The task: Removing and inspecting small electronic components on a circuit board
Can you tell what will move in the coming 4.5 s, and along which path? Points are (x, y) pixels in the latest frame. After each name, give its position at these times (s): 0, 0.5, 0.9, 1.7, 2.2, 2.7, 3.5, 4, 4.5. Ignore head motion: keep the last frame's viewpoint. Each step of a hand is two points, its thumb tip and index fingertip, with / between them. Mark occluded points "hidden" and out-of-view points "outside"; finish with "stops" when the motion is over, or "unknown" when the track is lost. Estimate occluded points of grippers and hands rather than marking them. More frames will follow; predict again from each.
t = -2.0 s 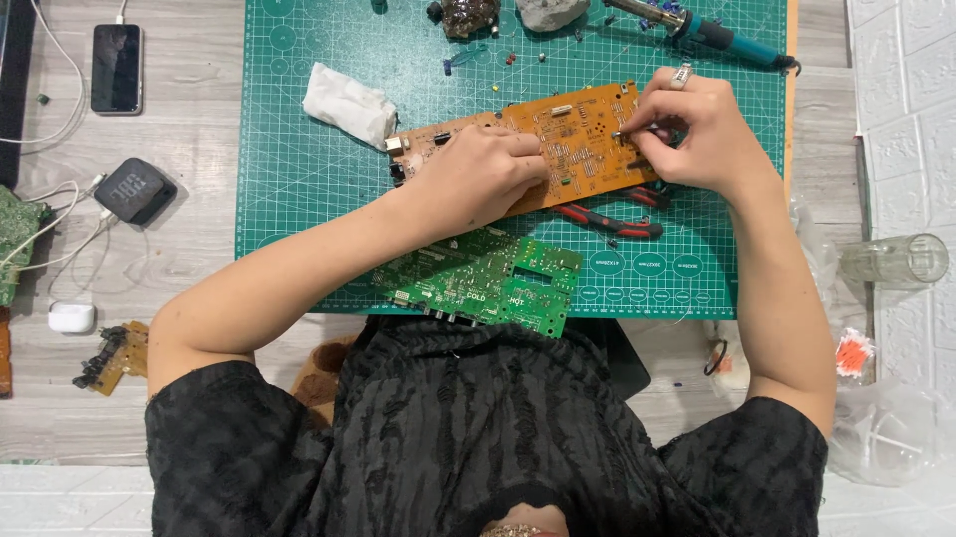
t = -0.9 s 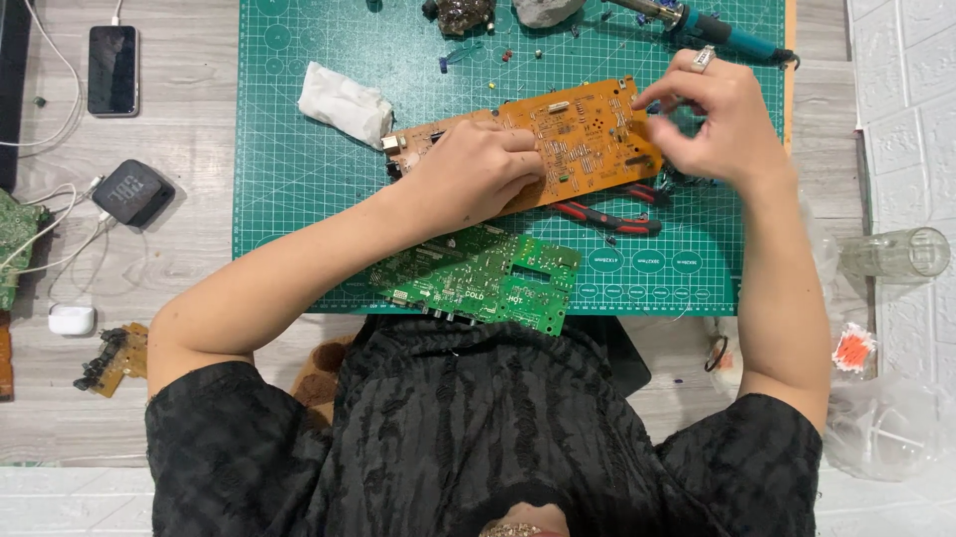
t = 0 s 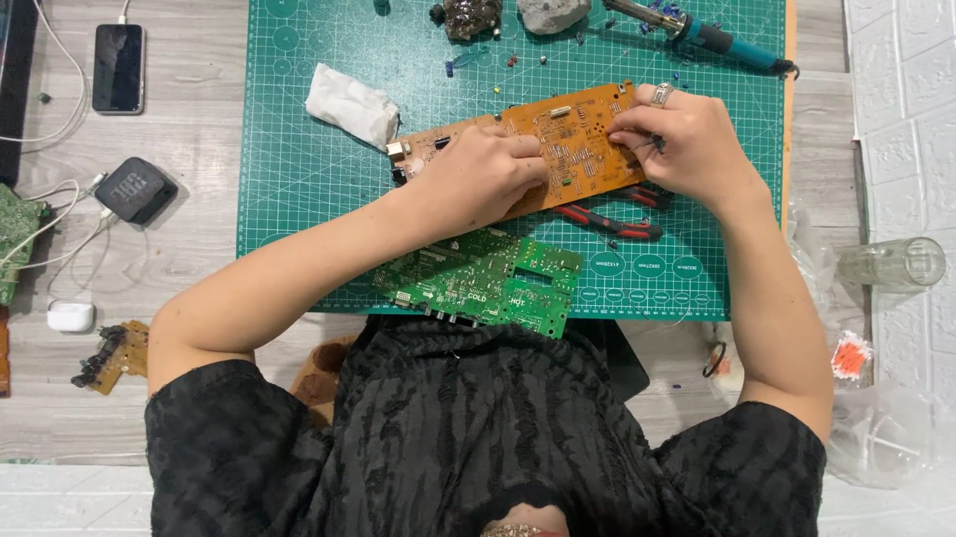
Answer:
orange circuit board: (529, 155) (529, 156) (530, 156) (534, 146) (545, 149) (540, 170) (592, 154) (600, 198) (654, 157)
metal tweezers: (654, 140) (648, 134) (645, 135) (671, 120) (693, 116) (689, 116) (748, 84) (727, 91) (795, 69)
left hand: (535, 175)/(526, 190) (541, 179)/(529, 186) (538, 177)/(528, 188) (485, 67)/(517, 63) (506, 75)/(532, 113) (518, 121)/(535, 124) (527, 146)/(538, 136) (474, 110)/(514, 106) (492, 294)/(488, 226)
right hand: (618, 125)/(615, 128) (615, 135)/(620, 129) (621, 137)/(619, 133) (640, 109)/(643, 110) (654, 99)/(659, 104) (643, 103)/(648, 108) (701, 57)/(686, 64) (675, 75)/(661, 80) (756, 39)/(757, 51)

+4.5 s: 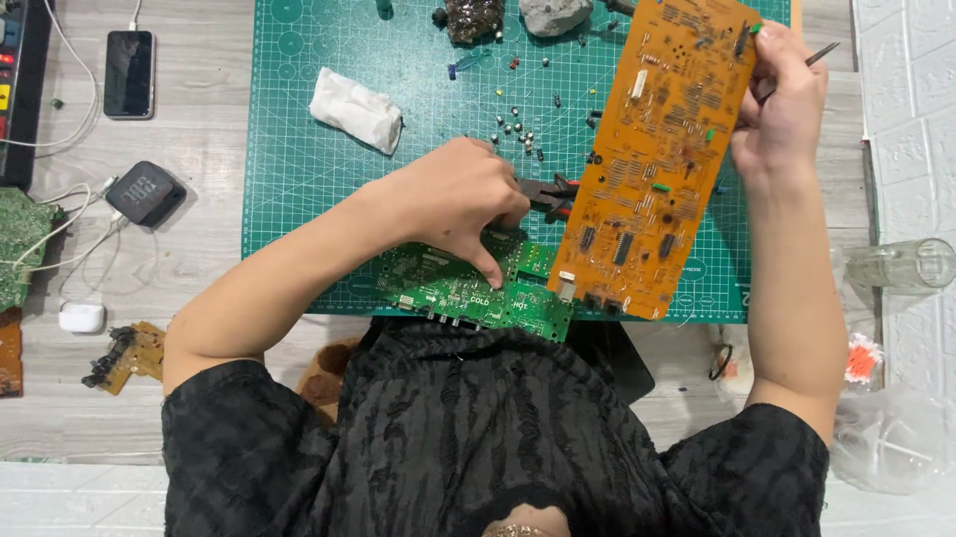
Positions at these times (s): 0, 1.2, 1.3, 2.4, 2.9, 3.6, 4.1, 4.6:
orange circuit board: (657, 157) (673, 159) (679, 159) (602, 160) (548, 193) (546, 202) (553, 201) (550, 191)
green circuit board: (478, 280) (502, 267) (499, 280) (441, 212) stops
metal tweezers: (799, 67) (808, 63) (809, 62) (740, 79) (663, 111) (604, 126) stops
left hand: (493, 295)/(489, 227) (527, 265)/(509, 234) (524, 284)/(509, 247) (519, 99)/(524, 57) (519, 129)/(541, 59) (507, 135)/(525, 64) (497, 140)/(511, 66) (498, 201)/(535, 57)
right hand: (759, 37)/(760, 49) (771, 33)/(768, 51) (775, 30)/(770, 50) (698, 50)/(685, 53) (599, 119)/(619, 71) (592, 117)/(592, 115) (606, 129)/(584, 116) (590, 129)/(586, 119)

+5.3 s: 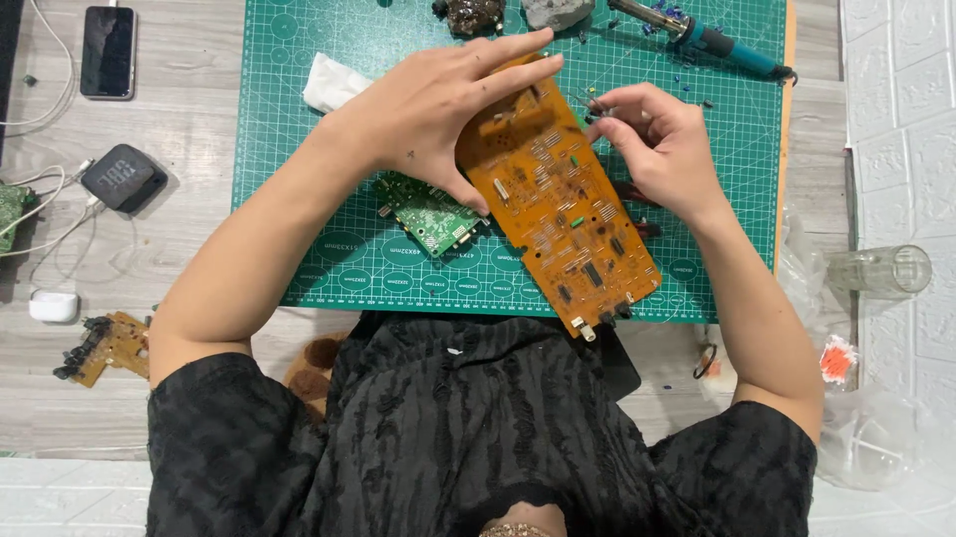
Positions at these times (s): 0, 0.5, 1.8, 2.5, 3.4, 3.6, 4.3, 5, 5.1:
orange circuit board: (556, 191) (559, 200) (584, 171) (598, 162) stops
metal tweezers: (612, 115) (610, 111) (581, 136) (557, 150) stops
left hand: (496, 219)/(556, 66) (496, 234)/(562, 87) (510, 215)/(546, 51) (501, 216)/(536, 68) (500, 219)/(520, 84) (499, 222)/(513, 98) (497, 213)/(499, 127) (492, 148)/(494, 160) (496, 151)/(499, 156)
right hand: (598, 121)/(593, 109) (610, 114)/(597, 125) (590, 135)/(576, 124) (579, 145)/(552, 141) (561, 153)/(547, 142) (567, 149)/(548, 140) (546, 149)/(549, 144) stops

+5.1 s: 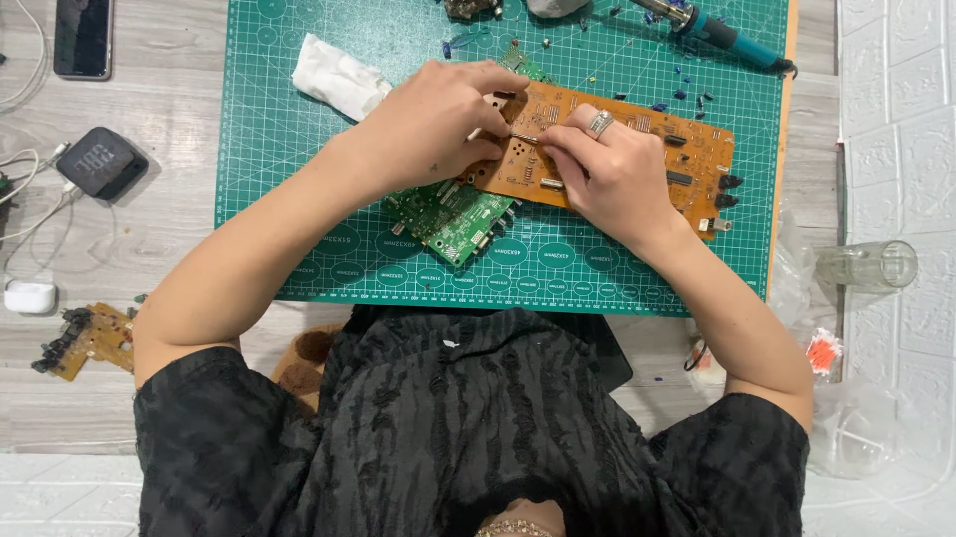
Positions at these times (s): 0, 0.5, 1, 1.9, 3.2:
metal tweezers: (553, 146) (551, 143) (546, 135) (529, 130) (577, 147)
left hand: (495, 141)/(498, 146) (491, 220)/(531, 94) (490, 219)/(526, 82) (490, 217)/(534, 71) (484, 205)/(521, 131)
right hand: (545, 138)/(546, 135) (553, 134)/(548, 132) (551, 127)/(544, 126) (555, 114)/(547, 125) (569, 145)/(570, 139)

